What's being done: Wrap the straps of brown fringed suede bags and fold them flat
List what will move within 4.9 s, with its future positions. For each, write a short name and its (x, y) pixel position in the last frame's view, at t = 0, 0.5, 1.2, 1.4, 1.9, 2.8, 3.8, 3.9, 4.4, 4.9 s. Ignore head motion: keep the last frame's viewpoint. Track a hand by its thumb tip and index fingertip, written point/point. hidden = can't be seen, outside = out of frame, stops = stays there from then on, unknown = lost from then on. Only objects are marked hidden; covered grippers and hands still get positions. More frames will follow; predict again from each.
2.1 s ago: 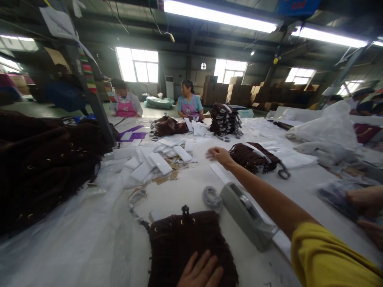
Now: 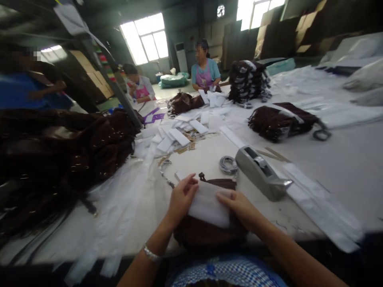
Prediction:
brown fringed suede bag: (209, 219) (210, 220) (209, 220) (209, 222) (212, 226) (207, 219) (200, 222) stops
thin white wrapping sheet: (211, 204) (209, 205) (211, 210) (210, 214) (211, 218) (204, 208) (201, 210) (201, 212) (198, 223) (195, 225)
left hand: (198, 185)/(196, 174) (209, 182)/(209, 180) (195, 207)/(196, 202) (193, 206)/(193, 209) (207, 208)/(205, 205) (208, 209)/(204, 202) (197, 218)/(200, 205) (198, 222)/(202, 206) (196, 215)/(195, 212) (200, 218)/(195, 212)
right hand: (218, 195)/(213, 195) (215, 198)/(213, 199) (211, 196)/(209, 198) (212, 200)/(209, 202) (213, 205)/(209, 209) (206, 209)/(206, 207) (200, 208)/(206, 215) (201, 208)/(205, 215) (203, 208)/(201, 213) (233, 198)/(228, 196)

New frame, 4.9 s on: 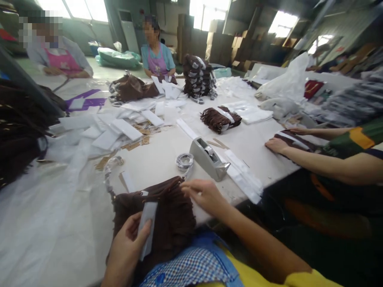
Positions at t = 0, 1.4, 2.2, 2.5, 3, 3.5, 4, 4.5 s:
right hand: (185, 188)/(181, 187) (223, 173)/(227, 175) (148, 213)/(159, 221) (149, 214)/(157, 220) (155, 213)/(153, 221) (211, 162)/(209, 161) (231, 150)/(228, 161) (222, 174)/(224, 177)

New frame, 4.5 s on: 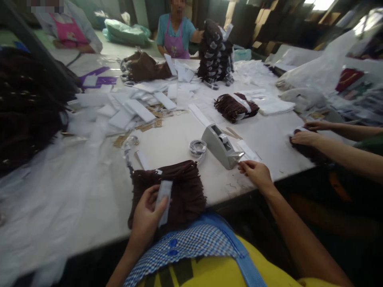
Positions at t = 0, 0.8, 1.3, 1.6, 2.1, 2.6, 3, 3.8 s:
brown fringed suede bag: (168, 195) (165, 198) (164, 197) (165, 197) (164, 196) (166, 197) (163, 183) (167, 185)
thin white wrapping sheet: (163, 201) (166, 197) (167, 197) (166, 197) (162, 190) (157, 168) stops
left hand: (167, 196)/(159, 187) (165, 205)/(161, 186) (168, 210)/(162, 186) (168, 204)/(161, 183) (165, 197)/(158, 179) (151, 232)/(162, 219) (132, 218)/(137, 203) (171, 220)/(178, 206)
right hand: (236, 162)/(236, 165) (162, 204)/(169, 212) (165, 202)/(175, 207) (167, 200)/(166, 207) (170, 192)/(169, 181) (189, 211)/(179, 211) (200, 180)/(187, 174) (193, 203)/(182, 203)

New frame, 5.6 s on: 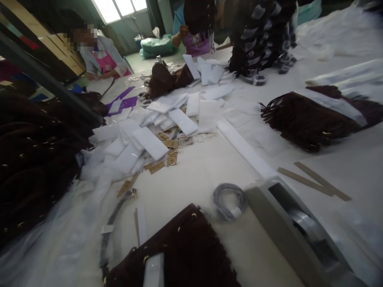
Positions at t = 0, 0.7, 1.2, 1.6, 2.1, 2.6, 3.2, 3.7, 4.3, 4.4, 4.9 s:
thin white wrapping sheet: (154, 272) (154, 272) (154, 272) (154, 272) (154, 272) outside outside outside hidden hidden hidden

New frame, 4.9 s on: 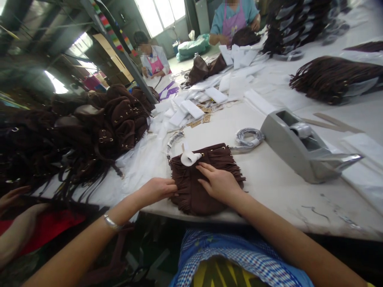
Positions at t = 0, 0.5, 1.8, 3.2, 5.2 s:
left hand: (175, 192)/(173, 194) (184, 182)/(191, 177) (167, 177)/(171, 175) (181, 178)/(188, 175) unknown
right hand: (200, 180)/(197, 166) (201, 179)/(197, 166) (201, 178)/(196, 172) (202, 178)/(198, 173) (214, 107)/(214, 104)

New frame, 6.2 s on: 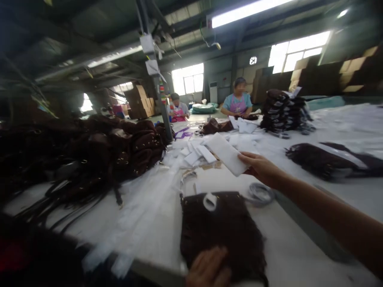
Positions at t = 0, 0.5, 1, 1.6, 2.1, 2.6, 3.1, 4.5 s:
brown fringed suede bag: (220, 235) (215, 228) (220, 228) (219, 229) (217, 228) (216, 226) (217, 226) hidden
thin white wrapping sheet: (210, 202) (210, 202) (210, 202) (210, 202) (210, 202) (213, 207) (218, 212) hidden
white foam pad: (227, 154) (266, 257) outside outside hidden hidden hidden hidden
left hand: (223, 275)/(226, 268) (199, 265)/(218, 253) (187, 251)/(218, 247) (220, 281)/(233, 266) (216, 281)/(233, 270) (225, 257)/(223, 250) (221, 246)/(225, 225) unknown
right hand: (237, 155)/(231, 154) outside/(293, 275) outside outside/(245, 286) (245, 278)/(233, 265) (219, 210)/(208, 205) (230, 200)/(219, 203) (224, 156)/(222, 155)

